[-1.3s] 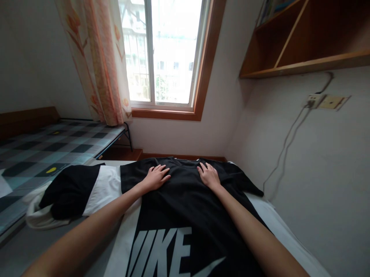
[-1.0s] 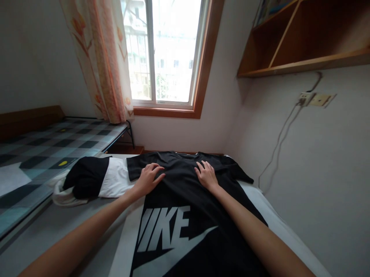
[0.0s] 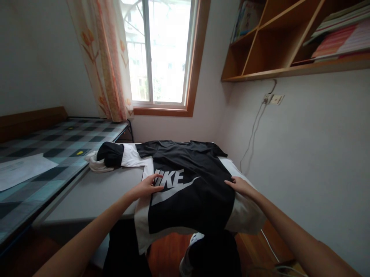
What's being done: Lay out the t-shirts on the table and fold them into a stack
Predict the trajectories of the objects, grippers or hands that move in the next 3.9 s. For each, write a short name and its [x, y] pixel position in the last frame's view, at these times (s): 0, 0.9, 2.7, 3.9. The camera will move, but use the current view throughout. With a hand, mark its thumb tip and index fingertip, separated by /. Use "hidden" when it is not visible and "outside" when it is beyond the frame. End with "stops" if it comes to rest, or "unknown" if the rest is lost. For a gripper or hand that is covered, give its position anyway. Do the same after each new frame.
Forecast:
black Nike t-shirt: [190, 178] [195, 186] [183, 167] [181, 166]
left hand: [163, 188]/[163, 179] [155, 200]/[159, 191] [148, 157]/[151, 156] [156, 163]/[153, 158]
right hand: [223, 179]/[227, 183] [249, 186]/[244, 174] [224, 152]/[227, 153] [193, 153]/[196, 151]

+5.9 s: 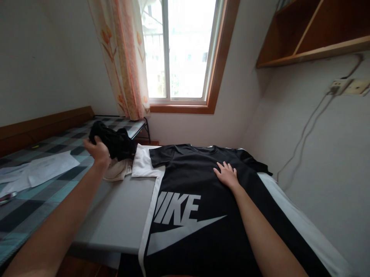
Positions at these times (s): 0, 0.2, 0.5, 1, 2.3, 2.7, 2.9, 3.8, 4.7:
black t-shirt with Life print: hidden [122, 129] [150, 83] [189, 174] [180, 173] [181, 175] [184, 173] [192, 172] [184, 173]

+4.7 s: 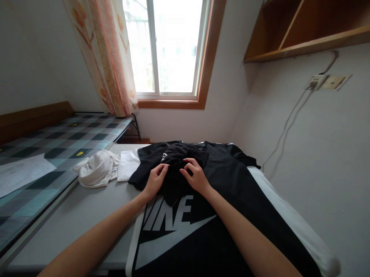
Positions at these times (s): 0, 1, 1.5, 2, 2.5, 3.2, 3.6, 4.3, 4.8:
black t-shirt with Life print: [175, 172] [174, 171] [187, 162] [206, 126] [198, 183] [204, 183] [202, 177] [209, 172] [240, 172]
left hand: [169, 167]/[172, 168] [164, 169]/[165, 163] [146, 161]/[148, 160] [143, 154]/[148, 154] [165, 163]/[168, 163] [173, 144]/[173, 149] [164, 176]/[163, 172] [164, 164]/[162, 163] [151, 135]/[152, 124]
right hand: [180, 171]/[184, 171] [178, 177]/[180, 166] [235, 125]/[222, 126] [218, 83]/[210, 87] [226, 172]/[230, 170] [235, 151]/[234, 152] [233, 165]/[229, 164] [249, 167]/[247, 162] [365, 148]/[347, 145]

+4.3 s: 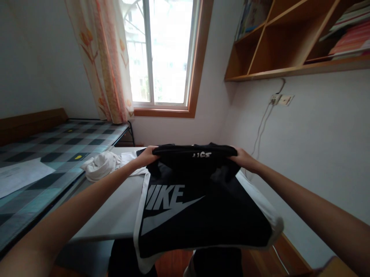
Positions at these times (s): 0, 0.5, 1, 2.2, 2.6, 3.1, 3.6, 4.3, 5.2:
black t-shirt with Life print: [195, 162] [211, 154] [209, 200] [191, 180] [189, 180] [196, 180] [196, 179] [196, 182] [201, 196]
left hand: [162, 158]/[161, 158] [156, 133]/[156, 126] [162, 127]/[161, 123] [167, 139]/[166, 138] [165, 147]/[162, 143] [152, 146]/[149, 144] [151, 145]/[147, 143] [165, 166]/[165, 166] [171, 197]/[170, 188]
right hand: [223, 157]/[222, 155] [264, 137]/[262, 136] unknown

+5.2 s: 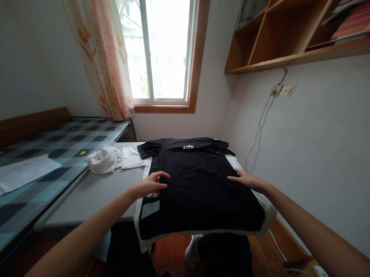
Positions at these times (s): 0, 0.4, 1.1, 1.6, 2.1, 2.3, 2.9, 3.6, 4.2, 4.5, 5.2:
black t-shirt with Life print: [198, 185] [198, 192] [195, 190] [190, 178] [188, 174] [188, 174] [190, 176] [184, 172] [180, 165] [179, 161] [182, 160]
left hand: [168, 186]/[169, 178] [158, 196]/[159, 190] [153, 194]/[153, 189] [149, 159]/[150, 157] [149, 154]/[150, 153] [149, 154]/[152, 152] [148, 155]/[150, 155] [150, 156]/[151, 154] stops
right hand: [228, 179]/[229, 171] [235, 194]/[237, 195] [241, 188]/[242, 189] [226, 153]/[226, 154] [229, 152]/[227, 152] [227, 152]/[225, 149] [232, 153]/[230, 153] [190, 148]/[190, 147] [186, 142]/[187, 143] [186, 140]/[186, 141] [187, 143]/[189, 140]

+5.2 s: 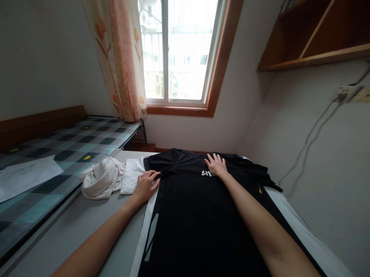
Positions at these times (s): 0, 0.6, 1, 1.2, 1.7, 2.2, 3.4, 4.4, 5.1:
black t-shirt with Life print: [208, 212] [217, 234] [223, 265] stops
crumpled off-white t-shirt: [102, 178] [102, 178] [102, 178] [102, 177] [100, 148] [197, 182] [194, 179] [194, 178] [192, 177]
left hand: [159, 180]/[161, 174] [159, 179]/[161, 174] [133, 168]/[128, 159] [121, 171]/[107, 163] [108, 151]/[87, 144] [191, 173]/[190, 161] [190, 199]/[190, 180] [192, 196]/[189, 179] [169, 179]/[177, 170]
right hand: [205, 159]/[209, 155] [249, 173]/[254, 167] [211, 172]/[215, 168] [212, 175]/[215, 170] [213, 174]/[212, 171] [211, 167]/[207, 163] [205, 176]/[203, 171] [205, 172]/[207, 170] [203, 172]/[202, 173]

